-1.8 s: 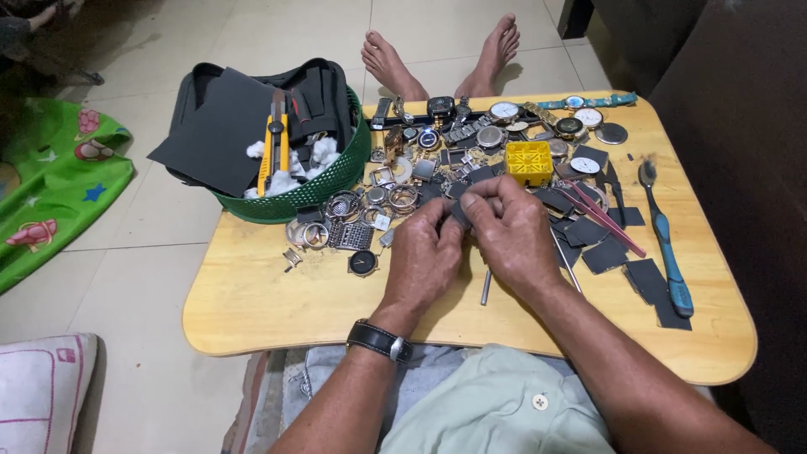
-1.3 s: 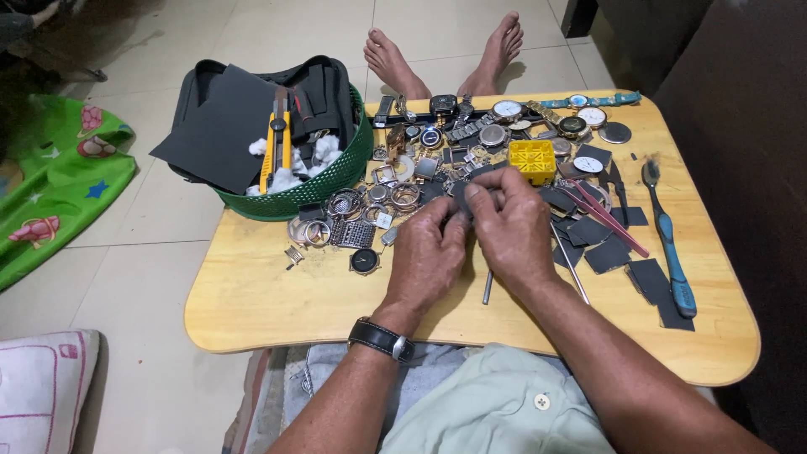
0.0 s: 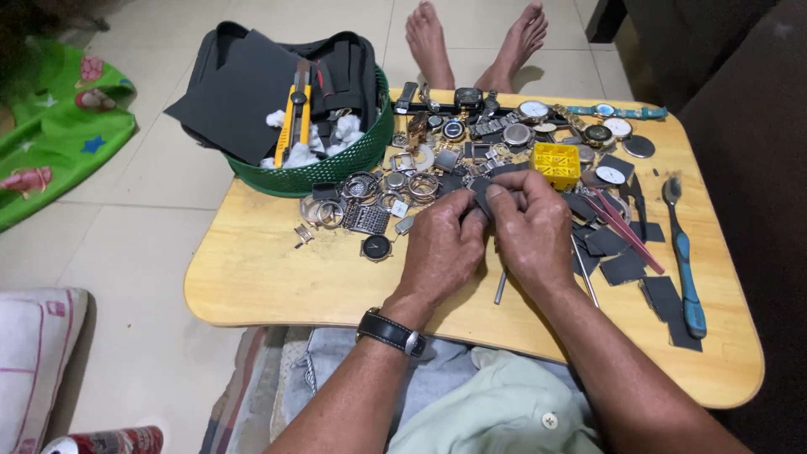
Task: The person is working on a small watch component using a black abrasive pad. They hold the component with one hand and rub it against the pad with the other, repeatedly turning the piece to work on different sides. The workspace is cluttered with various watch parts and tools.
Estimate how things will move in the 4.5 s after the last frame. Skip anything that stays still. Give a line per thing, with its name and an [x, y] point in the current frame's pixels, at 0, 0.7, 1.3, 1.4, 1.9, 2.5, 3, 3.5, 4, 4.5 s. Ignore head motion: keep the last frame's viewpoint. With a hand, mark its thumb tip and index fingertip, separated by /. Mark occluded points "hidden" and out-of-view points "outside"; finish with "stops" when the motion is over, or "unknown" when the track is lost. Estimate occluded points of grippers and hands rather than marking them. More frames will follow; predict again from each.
right hand: [499, 191]/[497, 185] [491, 183]/[490, 174] [485, 190]/[474, 183] [486, 188]/[476, 183] [496, 182]/[486, 170] [486, 189]/[487, 179] [489, 184]/[489, 174] [497, 180]/[493, 170] [496, 179]/[490, 170] [489, 181]/[486, 175]

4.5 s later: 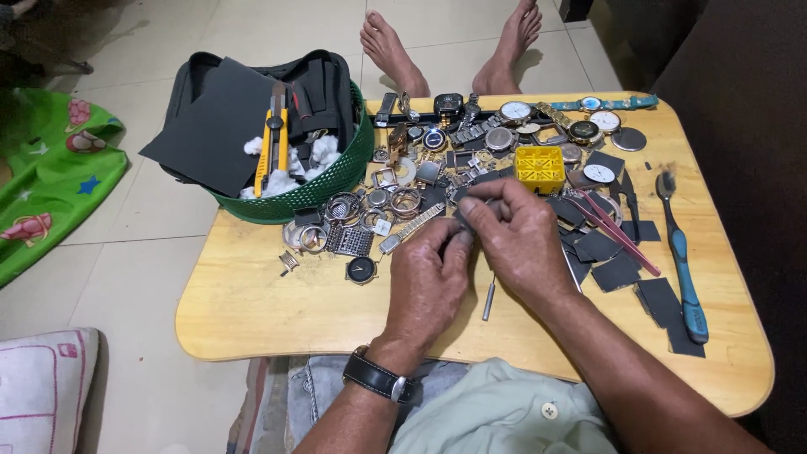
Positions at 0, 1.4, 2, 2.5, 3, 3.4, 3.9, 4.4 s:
small black abrasive pad: [460, 214] [459, 216] [460, 213] [459, 216] [469, 197] [463, 200] [465, 202] [463, 215]
left hand: [461, 237]/[474, 230] [457, 235]/[472, 224] [458, 231]/[469, 224] [457, 233]/[468, 225] [459, 227]/[471, 225] [455, 229]/[472, 228] [447, 225]/[466, 223] [449, 225]/[469, 232]
right hand: [472, 202]/[470, 195] [473, 205]/[471, 194] [472, 200]/[472, 193] [471, 203]/[473, 201] [489, 188]/[488, 190] [481, 194]/[483, 194] [485, 192]/[487, 192] [474, 201]/[477, 198]

